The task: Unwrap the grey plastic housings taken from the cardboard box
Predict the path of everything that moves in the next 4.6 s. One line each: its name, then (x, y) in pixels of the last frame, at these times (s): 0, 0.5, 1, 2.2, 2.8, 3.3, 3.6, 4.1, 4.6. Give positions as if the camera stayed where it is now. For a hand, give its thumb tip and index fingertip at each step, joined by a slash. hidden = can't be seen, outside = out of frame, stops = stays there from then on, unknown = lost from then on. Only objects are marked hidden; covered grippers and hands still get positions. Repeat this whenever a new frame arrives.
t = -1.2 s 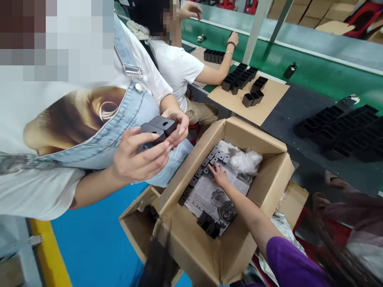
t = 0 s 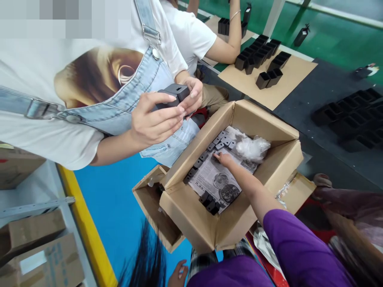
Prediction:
bunch of three grey plastic housings: (217, 156) (216, 163) (212, 200) outside outside hidden hidden hidden outside
right hand: (216, 162)/(215, 155) (221, 170)/(216, 158) (225, 211)/(214, 190) outside/(235, 266) unknown

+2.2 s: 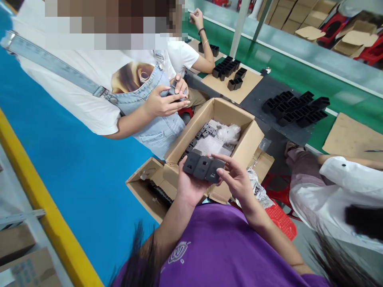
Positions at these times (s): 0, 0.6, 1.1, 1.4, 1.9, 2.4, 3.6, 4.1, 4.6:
bunch of three grey plastic housings: (203, 167) (223, 172) (228, 179) (229, 178) (235, 180) (230, 174) (227, 174) (232, 176) (228, 174)
left hand: (188, 156)/(202, 154) (201, 156)/(223, 156) (200, 161)/(225, 159) (200, 162)/(227, 159) (202, 163)/(234, 164) (200, 160)/(229, 158) unknown
right hand: (217, 171)/(213, 156) (224, 191)/(239, 157) (231, 203)/(253, 172) (233, 204)/(256, 171) (233, 198)/(249, 171) (229, 190)/(241, 165) (231, 205)/(248, 162) (243, 201)/(249, 164) (234, 198)/(245, 163)

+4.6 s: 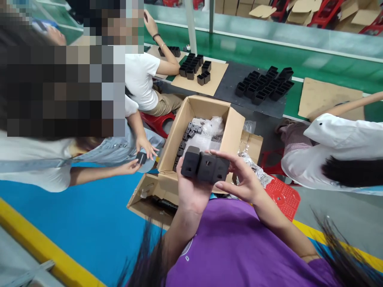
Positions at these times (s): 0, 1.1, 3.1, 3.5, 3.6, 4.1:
bunch of three grey plastic housings: (205, 167) (210, 165) (216, 101) (204, 81) (203, 80) (202, 75)
right hand: (214, 187)/(215, 152) (212, 177)/(212, 155) (215, 108)/(216, 101) (203, 88)/(206, 82) (202, 87)/(205, 80) (203, 93)/(204, 85)

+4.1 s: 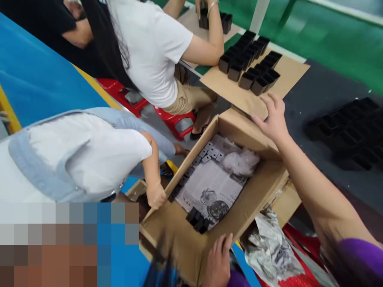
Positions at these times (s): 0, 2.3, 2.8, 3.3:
bunch of three grey plastic housings: (197, 220) (205, 225) outside outside
left hand: (232, 258)/(233, 238) (175, 281)/(178, 257) outside outside
right hand: (251, 116)/(259, 100) (203, 221)/(204, 212) outside outside

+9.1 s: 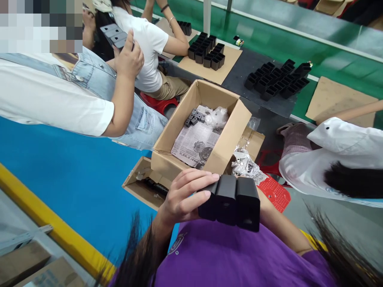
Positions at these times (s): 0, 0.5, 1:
bunch of three grey plastic housings: (230, 201) (225, 203) (220, 185)
left hand: (211, 206)/(207, 203) (209, 209)/(206, 203) (221, 211)/(203, 168)
right hand: (227, 191)/(219, 191) (227, 196)/(216, 194) (221, 185)/(207, 179)

